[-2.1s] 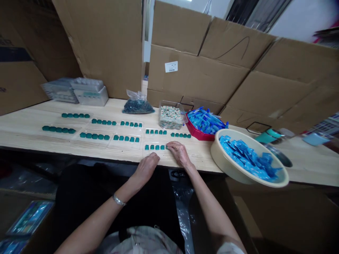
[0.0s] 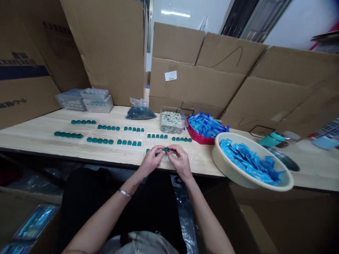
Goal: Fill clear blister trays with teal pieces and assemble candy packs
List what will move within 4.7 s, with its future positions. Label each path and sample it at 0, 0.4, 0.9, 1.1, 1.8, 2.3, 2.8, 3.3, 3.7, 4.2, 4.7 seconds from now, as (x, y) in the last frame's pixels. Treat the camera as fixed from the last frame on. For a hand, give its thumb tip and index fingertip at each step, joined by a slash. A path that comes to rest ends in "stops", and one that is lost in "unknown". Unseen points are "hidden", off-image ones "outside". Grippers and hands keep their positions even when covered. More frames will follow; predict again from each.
teal square piece: (166, 150) (167, 152) (184, 154) (185, 157) (179, 154) (177, 155) hidden hidden hidden hidden (178, 153)
teal square piece: hidden hidden hidden hidden hidden hidden (164, 161) (172, 151) (172, 153) (172, 154) (187, 153)
left hand: (166, 151)/(165, 148) (166, 153)/(167, 151) (173, 163)/(175, 162) (169, 168)/(172, 168) (168, 166)/(170, 169) (172, 166)/(177, 166) (167, 148)/(173, 148) (172, 153)/(173, 150) (173, 154)/(174, 150) (170, 156)/(172, 152) (177, 166)/(180, 165)
right hand: (169, 152)/(168, 148) (170, 153)/(169, 149) (185, 157)/(185, 153) (187, 157)/(185, 156) (181, 155)/(177, 155) (178, 155)/(175, 157) (167, 158)/(165, 153) (173, 153)/(172, 151) (175, 154)/(171, 153) (176, 155)/(174, 153) (190, 155)/(188, 153)

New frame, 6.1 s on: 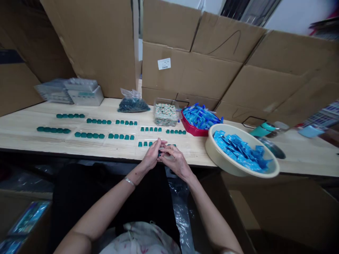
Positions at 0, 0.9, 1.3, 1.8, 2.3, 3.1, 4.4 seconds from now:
teal square piece: (159, 153) (174, 143) (174, 142) (174, 143) (172, 145) (180, 145) hidden
teal square piece: hidden hidden (165, 146) (165, 148) (163, 147) hidden (174, 144)
left hand: (160, 139)/(167, 142) (171, 138)/(172, 140) (174, 145)/(173, 142) (172, 145)/(176, 142) (169, 146)/(171, 141) (175, 162)/(177, 163) (173, 145)/(175, 142)
right hand: (162, 157)/(160, 151) (178, 144)/(177, 141) (177, 145)/(176, 143) (177, 147)/(173, 144) (175, 147)/(172, 145) (183, 146)/(181, 144) (175, 147)/(173, 145)

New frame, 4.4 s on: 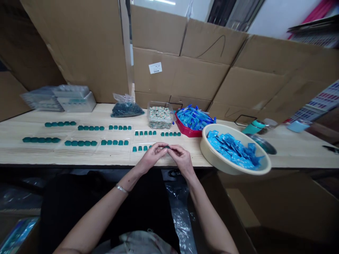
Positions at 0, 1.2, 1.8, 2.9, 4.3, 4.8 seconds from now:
teal square piece: (167, 147) (180, 147) stops
left hand: (166, 148)/(168, 144) (171, 163)/(173, 163) stops
right hand: (168, 150)/(167, 148) (182, 148)/(180, 148) (183, 148)/(181, 149) (177, 149)/(174, 149) (194, 177)/(188, 171) unknown

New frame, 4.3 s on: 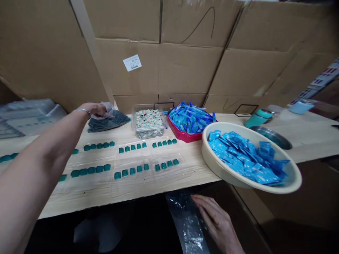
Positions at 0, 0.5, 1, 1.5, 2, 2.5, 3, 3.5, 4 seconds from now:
teal square piece: hidden hidden (98, 106) (148, 167) (151, 177) (150, 176) (154, 178) (176, 175) (181, 163)

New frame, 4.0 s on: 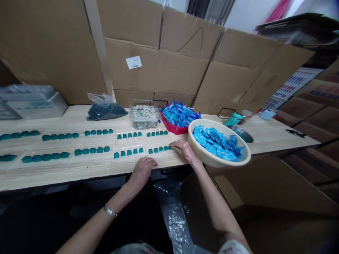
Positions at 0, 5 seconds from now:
left hand: (154, 165)/(159, 167) outside

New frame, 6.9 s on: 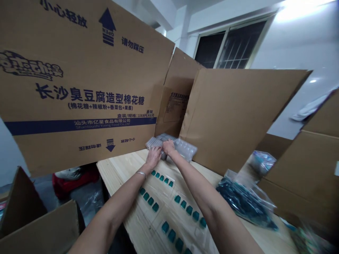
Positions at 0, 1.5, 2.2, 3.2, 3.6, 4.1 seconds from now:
stack of clear blister trays: (158, 144) (151, 146) hidden hidden hidden hidden
left hand: (161, 154)/(163, 150) (135, 159)/(134, 155) unknown

